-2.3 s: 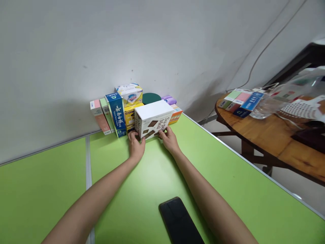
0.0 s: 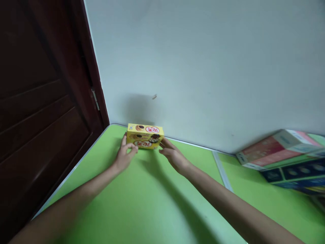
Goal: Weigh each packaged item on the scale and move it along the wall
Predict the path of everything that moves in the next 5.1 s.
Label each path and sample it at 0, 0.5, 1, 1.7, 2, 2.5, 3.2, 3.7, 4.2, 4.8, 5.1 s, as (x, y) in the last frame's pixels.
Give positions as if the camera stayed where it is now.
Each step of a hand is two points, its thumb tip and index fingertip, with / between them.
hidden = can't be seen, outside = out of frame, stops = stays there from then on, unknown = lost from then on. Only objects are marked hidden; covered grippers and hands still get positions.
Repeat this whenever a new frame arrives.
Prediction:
yellow cream puff box: (145, 136) outside outside hidden outside outside outside outside outside outside hidden
left hand: (135, 147)/(135, 152) outside unknown

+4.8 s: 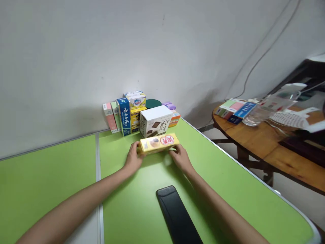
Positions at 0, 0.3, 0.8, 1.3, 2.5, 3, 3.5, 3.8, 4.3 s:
yellow cream puff box: (158, 144) (132, 198) outside outside (1, 161) (5, 155) stops
left hand: (142, 155)/(140, 144) (102, 209)/(102, 185) outside outside outside outside (7, 178)/(12, 166) (19, 208)/(31, 199) outside
right hand: (169, 151)/(167, 144) (146, 205)/(141, 175) outside/(78, 229) outside (2, 163)/(12, 151) (10, 153)/(9, 146) (12, 162)/(14, 156) (16, 208)/(18, 211) outside

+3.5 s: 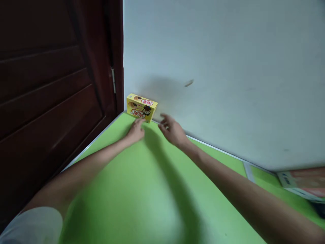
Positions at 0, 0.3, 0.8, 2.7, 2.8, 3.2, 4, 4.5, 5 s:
white Super Meal box: outside outside outside outside outside (134, 127) (135, 108) stops
left hand: (144, 134)/(151, 127) (176, 201)/(186, 201) unknown
right hand: (160, 127)/(158, 119) (211, 230)/(198, 226) unknown

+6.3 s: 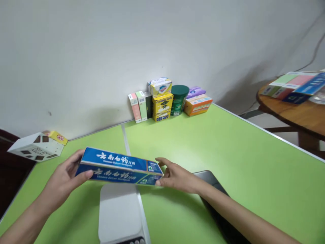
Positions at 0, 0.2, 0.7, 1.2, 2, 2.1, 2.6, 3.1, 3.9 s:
blue toothpaste box: (120, 168) (119, 193) (135, 195) (116, 154) (68, 130) (68, 131) (66, 131) (66, 131) (64, 133)
left hand: (96, 168)/(94, 152) (81, 209)/(82, 187) (82, 229)/(87, 195) (80, 190)/(84, 177) (70, 155)/(70, 149) (70, 157)/(70, 150) (71, 157)/(71, 150) stops
right hand: (157, 187)/(151, 164) (146, 200)/(141, 183) unknown

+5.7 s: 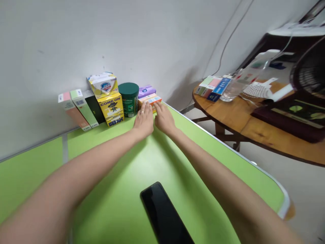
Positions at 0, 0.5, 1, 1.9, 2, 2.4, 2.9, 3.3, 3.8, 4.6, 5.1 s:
small orange box: (151, 103) (153, 107) (127, 166) outside outside outside outside outside outside stops
left hand: (148, 124)/(150, 106) (154, 114)/(159, 109) (124, 172)/(127, 158) outside outside outside outside outside outside (121, 133)/(124, 114) (133, 110)/(133, 93)
right hand: (157, 116)/(152, 105) (160, 114)/(156, 107) (140, 167)/(135, 155) outside outside outside outside outside outside (133, 126)/(129, 107) (134, 103)/(133, 93)

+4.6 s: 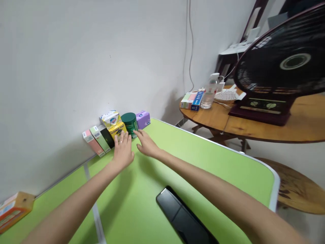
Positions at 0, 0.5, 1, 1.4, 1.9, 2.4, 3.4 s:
dark green round jar: (130, 124) (131, 121) (133, 123) (119, 201) outside outside outside
left hand: (131, 150)/(131, 136) (137, 132)/(134, 121) (135, 140)/(138, 129) (107, 228)/(98, 182) outside outside outside
right hand: (138, 144)/(133, 131) (136, 127)/(134, 120) (135, 129)/(134, 116) (120, 203)/(107, 172) outside unknown

